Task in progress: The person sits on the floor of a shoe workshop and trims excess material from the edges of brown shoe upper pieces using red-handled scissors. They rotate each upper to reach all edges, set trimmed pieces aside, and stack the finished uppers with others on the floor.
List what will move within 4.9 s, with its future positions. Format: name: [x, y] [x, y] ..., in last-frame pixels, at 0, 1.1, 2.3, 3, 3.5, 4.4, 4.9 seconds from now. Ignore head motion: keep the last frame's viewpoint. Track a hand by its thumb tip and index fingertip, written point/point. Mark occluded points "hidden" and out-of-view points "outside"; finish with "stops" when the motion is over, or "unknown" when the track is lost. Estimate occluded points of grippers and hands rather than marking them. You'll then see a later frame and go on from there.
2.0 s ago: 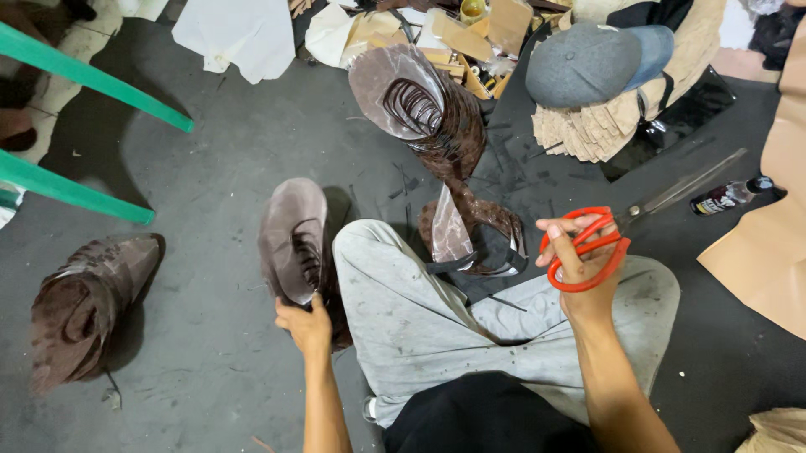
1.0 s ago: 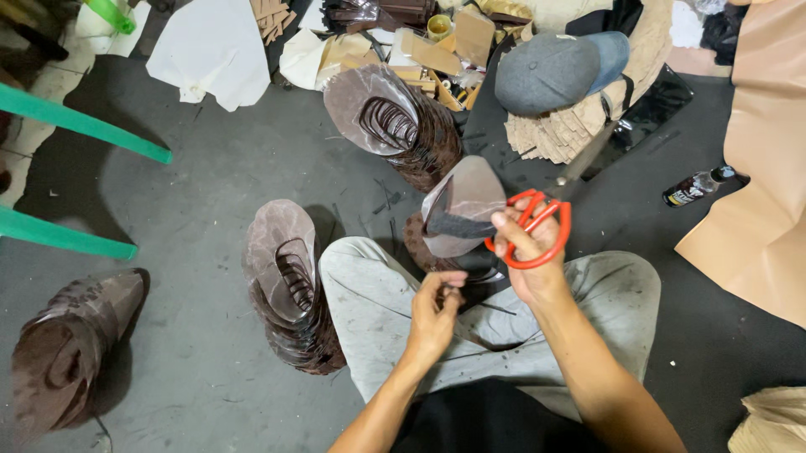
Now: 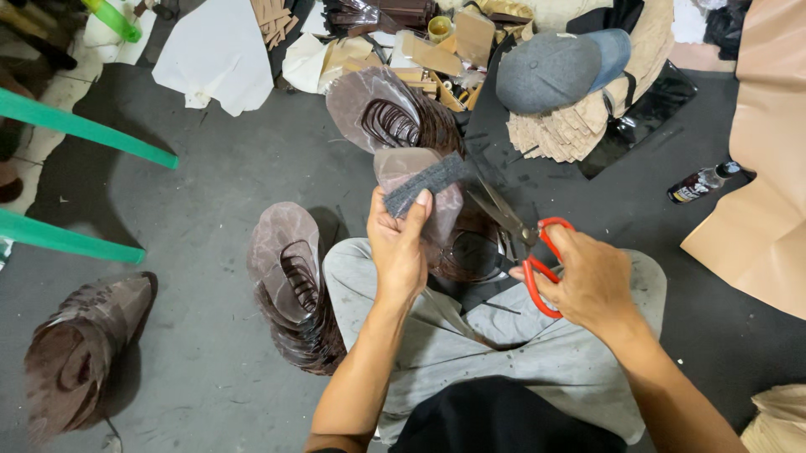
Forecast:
red-handled scissors: [528, 237] [555, 226] [543, 221] [588, 159] [550, 184] [549, 215] [546, 218]
brown shoe upper: [419, 195] [439, 199] [464, 207] [502, 214] [489, 252] [453, 220] [455, 222]
left hand: [425, 196]/[409, 177] [440, 204]/[441, 183] [474, 224]/[480, 203] [492, 230]/[486, 233] [497, 248]/[488, 233] [453, 208]/[449, 192] [458, 208]/[452, 194]
right hand: [514, 274]/[544, 232] [550, 271]/[583, 223] [545, 265]/[574, 214] [545, 216]/[557, 197] [532, 225]/[544, 206] [556, 259]/[580, 198] [557, 262]/[580, 207]

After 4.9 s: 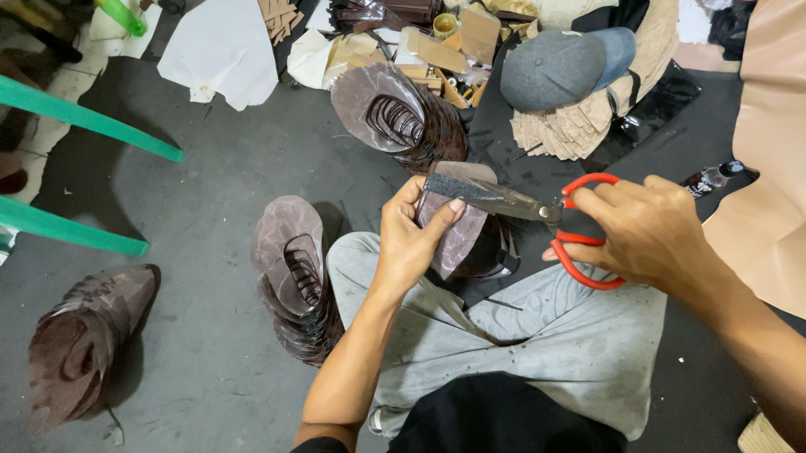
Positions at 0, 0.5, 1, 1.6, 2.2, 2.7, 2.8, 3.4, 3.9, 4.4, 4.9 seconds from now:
red-handled scissors: [549, 214] [552, 211] [556, 218] [555, 217] [552, 216] [544, 214] [543, 214] [602, 167] [556, 213] [537, 221] [534, 224]
brown shoe upper: [458, 216] [456, 220] [459, 223] [456, 224] [462, 224] [483, 236] [482, 236] [496, 209] [473, 221] [485, 229] [480, 233]
left hand: [461, 204]/[455, 189] [460, 203]/[455, 188] [462, 206]/[456, 192] [460, 203]/[455, 190] [461, 207]/[462, 194] [472, 211]/[481, 214] [471, 209]/[480, 212] [470, 215]/[478, 214] [458, 209]/[467, 205] [469, 211]/[478, 204] [469, 212]/[473, 212]
right hand: [559, 258]/[583, 203] [566, 253]/[588, 202] [569, 262]/[586, 208] [573, 256]/[598, 211] [568, 258]/[588, 211] [563, 256]/[575, 207] [562, 257]/[577, 208] [577, 192]/[571, 206] [535, 234]/[553, 224] [540, 268]/[570, 214] [541, 270]/[569, 220]

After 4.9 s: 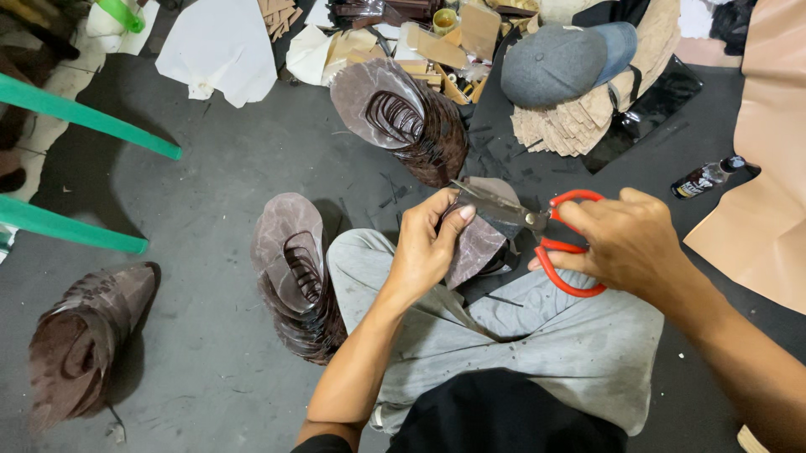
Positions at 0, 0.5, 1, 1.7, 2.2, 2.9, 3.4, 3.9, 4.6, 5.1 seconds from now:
red-handled scissors: [535, 220] [609, 155] [642, 207] [685, 222] [637, 210] [497, 258] [485, 230] [554, 171] [552, 227] [559, 223]
brown shoe upper: [481, 229] [530, 202] [500, 206] [490, 222] [258, 234] [280, 249] stops
brown shoe upper: [452, 230] [452, 230] [452, 230] [452, 230] [452, 230] [452, 230] [452, 230] [465, 224] [444, 193] [457, 215]
left hand: [470, 208]/[474, 208] [490, 241]/[494, 223] [445, 233]/[467, 217] [399, 229]/[406, 204] [294, 266]/[273, 266] [377, 259]/[365, 236] [433, 294]/[445, 279] [460, 261]/[463, 248] [441, 199]/[440, 186] [447, 209]/[452, 200]
right hand: [541, 267]/[570, 216] [558, 194]/[573, 179] [588, 202]/[588, 203] [583, 221]/[623, 208] [556, 226]/[582, 214] [492, 258]/[495, 228] [506, 241]/[492, 210] [497, 203]/[519, 184] [536, 263]/[562, 223] [562, 262]/[590, 207]

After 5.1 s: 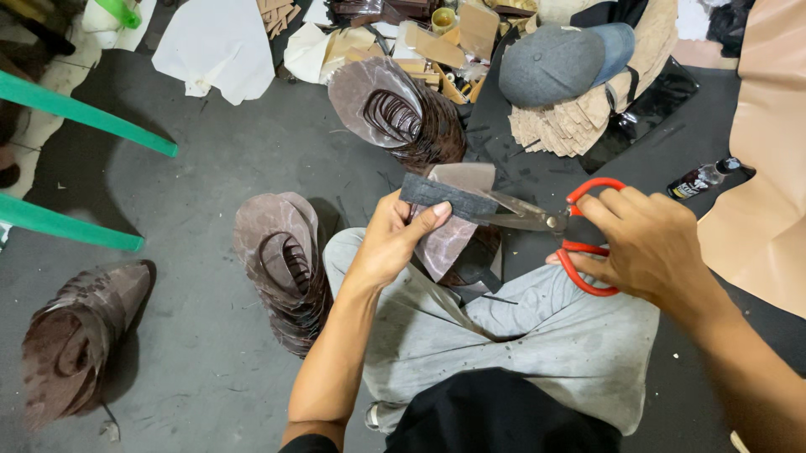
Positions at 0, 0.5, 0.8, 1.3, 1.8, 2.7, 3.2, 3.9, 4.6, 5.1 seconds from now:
red-handled scissors: [555, 223] [551, 222] [553, 223] [549, 220] [545, 217] [541, 225] [553, 217] [523, 208] [564, 204] [536, 233]
brown shoe upper: [453, 214] [456, 216] [456, 221] [469, 223] [479, 227] [462, 212] [491, 248] [506, 258] [508, 236] [429, 190]
left hand: [444, 208]/[449, 199] [457, 205]/[461, 190] [454, 202]/[458, 191] [470, 205]/[476, 196] [482, 214]/[492, 199] [456, 205]/[464, 197] [489, 249]/[494, 242] [482, 257]/[470, 233] [509, 259]/[510, 238] [430, 199]/[423, 180]
right hand: [559, 262]/[586, 208] [564, 262]/[583, 215] [563, 263]/[586, 219] [553, 264]/[581, 219] [553, 261]/[581, 221] [541, 269]/[563, 224] [542, 244]/[555, 221] [489, 210]/[506, 196] [525, 230]/[543, 221] [523, 269]/[554, 233]

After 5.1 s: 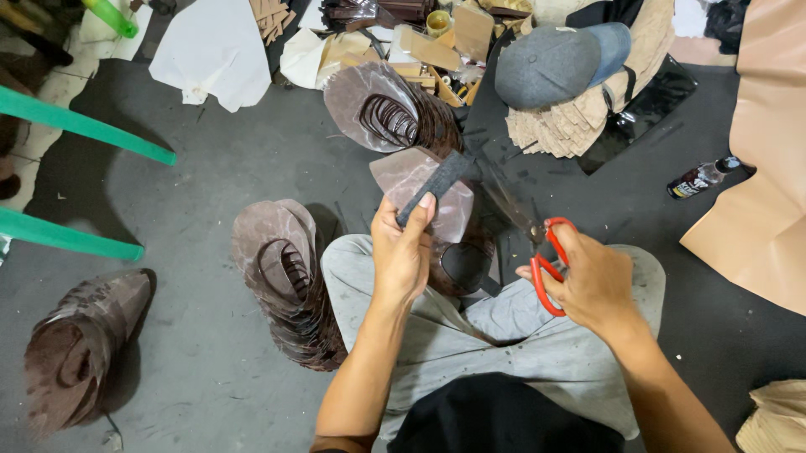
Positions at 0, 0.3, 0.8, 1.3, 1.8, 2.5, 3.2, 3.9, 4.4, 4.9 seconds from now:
red-handled scissors: [535, 235] [528, 226] [525, 222] [564, 234] [548, 232] [543, 231] [542, 230] [594, 195] [588, 190] [590, 201]
brown shoe upper: [426, 195] [435, 202] [431, 206] [446, 193] [461, 220] [466, 221] [463, 226] [479, 197] [509, 237] [491, 264]
left hand: [427, 204]/[420, 184] [446, 207]/[440, 186] [445, 206]/[437, 183] [443, 217]/[437, 191] [459, 219]/[461, 197] [468, 221]/[472, 208] [468, 223]/[475, 212] [476, 222]/[480, 204] [496, 269]/[502, 263] [484, 313]/[491, 289]
right hand: [523, 272]/[553, 236] [517, 263]/[552, 222] [524, 257]/[556, 227] [547, 273]/[580, 237] [558, 274]/[579, 218] [552, 271]/[583, 225] [546, 276]/[574, 222] [562, 226]/[572, 226] [557, 204]/[550, 209] [539, 229]/[550, 224]

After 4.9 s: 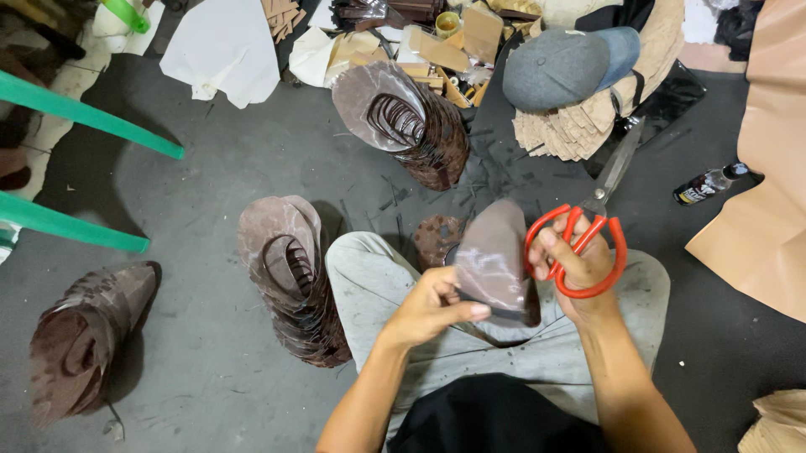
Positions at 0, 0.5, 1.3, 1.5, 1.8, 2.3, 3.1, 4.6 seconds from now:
red-handled scissors: [596, 204] [577, 232] [631, 219] [603, 226] [595, 236] [588, 253] [562, 252] [532, 234]
brown shoe upper: [495, 264] [479, 264] [328, 190] [278, 242] stops
brown shoe upper: [441, 242] [441, 242] [441, 242] [441, 242] [441, 242] [464, 252] [458, 214] [447, 217]
left hand: [486, 313]/[494, 290] [400, 289]/[418, 279] [274, 242]/[263, 224] [293, 274]/[241, 274] [361, 259]/[342, 231] [513, 268]/[498, 250] [455, 222]/[451, 205] [457, 213]/[444, 193]
right hand: [544, 231]/[554, 227] [532, 257]/[534, 219] [563, 233]/[584, 220] [546, 242]/[562, 231] [545, 247]/[554, 239] [548, 257]/[554, 260] [533, 264]/[550, 259] [516, 264]/[546, 245]

